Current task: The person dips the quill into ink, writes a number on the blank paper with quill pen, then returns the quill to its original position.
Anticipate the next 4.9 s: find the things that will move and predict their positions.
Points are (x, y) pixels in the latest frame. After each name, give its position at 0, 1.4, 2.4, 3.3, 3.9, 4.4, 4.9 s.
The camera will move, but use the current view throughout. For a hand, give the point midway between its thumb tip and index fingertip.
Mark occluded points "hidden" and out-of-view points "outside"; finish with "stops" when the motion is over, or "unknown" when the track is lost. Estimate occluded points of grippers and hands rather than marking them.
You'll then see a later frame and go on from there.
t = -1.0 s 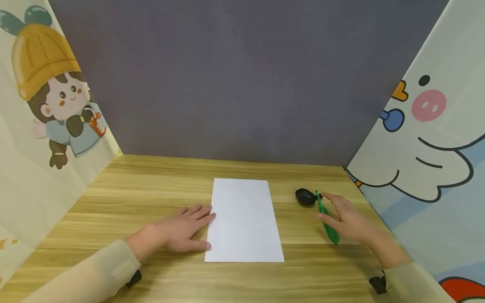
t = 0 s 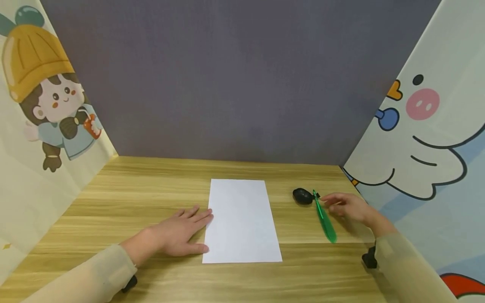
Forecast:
green feather quill pen: (324, 217) (325, 218) (324, 218) (330, 202) (336, 183) (339, 174) (336, 176)
right hand: (329, 206) (322, 208) (323, 208) (329, 195) (328, 187) stops

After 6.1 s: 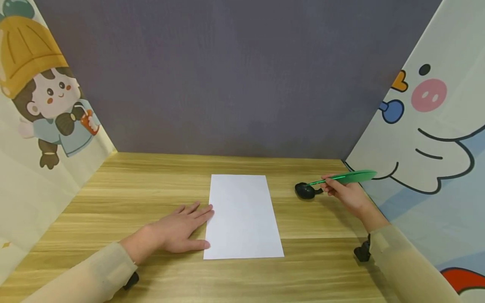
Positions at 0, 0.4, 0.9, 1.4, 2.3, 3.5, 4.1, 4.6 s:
green feather quill pen: (342, 178) (343, 177) (342, 178) (337, 181) (326, 174) (294, 166) (289, 166) (278, 167)
right hand: (327, 179) (328, 180) (326, 181) (323, 185) (309, 176) (282, 175) (278, 176) (267, 177)

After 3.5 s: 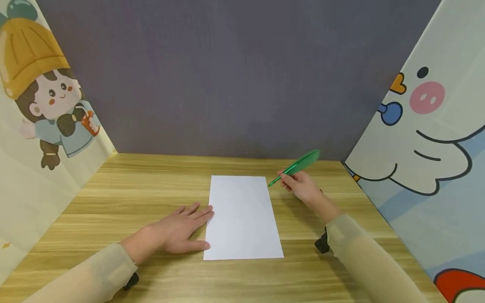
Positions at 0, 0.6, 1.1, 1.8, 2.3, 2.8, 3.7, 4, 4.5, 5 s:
green feather quill pen: (293, 167) (289, 167) (278, 168) (267, 168) (265, 168) (264, 168) stops
right hand: (282, 176) (278, 177) (267, 178) (258, 177) (255, 177) stops

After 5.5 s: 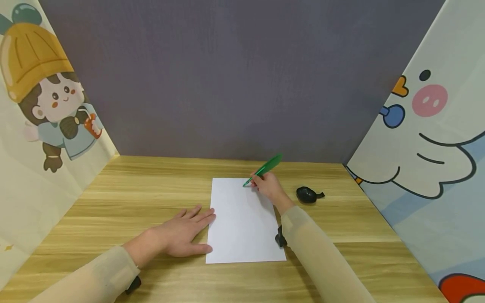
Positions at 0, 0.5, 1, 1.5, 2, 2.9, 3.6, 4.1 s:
right hand: (254, 176) (254, 176) (253, 177) (253, 177) (252, 178) (248, 180) (247, 182) (246, 183)

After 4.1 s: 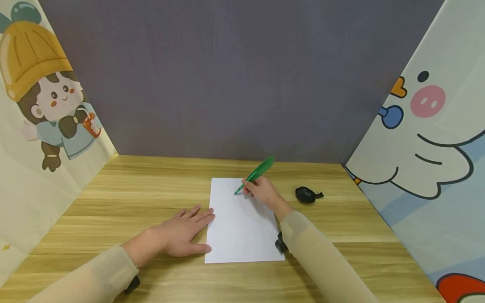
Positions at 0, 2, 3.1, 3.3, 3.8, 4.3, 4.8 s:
green feather quill pen: (255, 174) (249, 180) (249, 184) (249, 185) (248, 187) (249, 189) (249, 191)
right hand: (245, 183) (239, 191) (239, 196) (239, 197) (239, 199) (240, 201) (240, 203)

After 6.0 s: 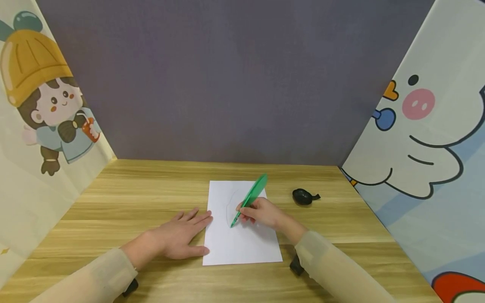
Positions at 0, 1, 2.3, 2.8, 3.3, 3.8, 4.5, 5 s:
green feather quill pen: (249, 199) (254, 203) (264, 201) (268, 199) (269, 197) (270, 195) stops
right hand: (241, 212) (246, 216) (257, 215) (260, 213) (262, 212) (263, 209) (263, 206) (263, 205)

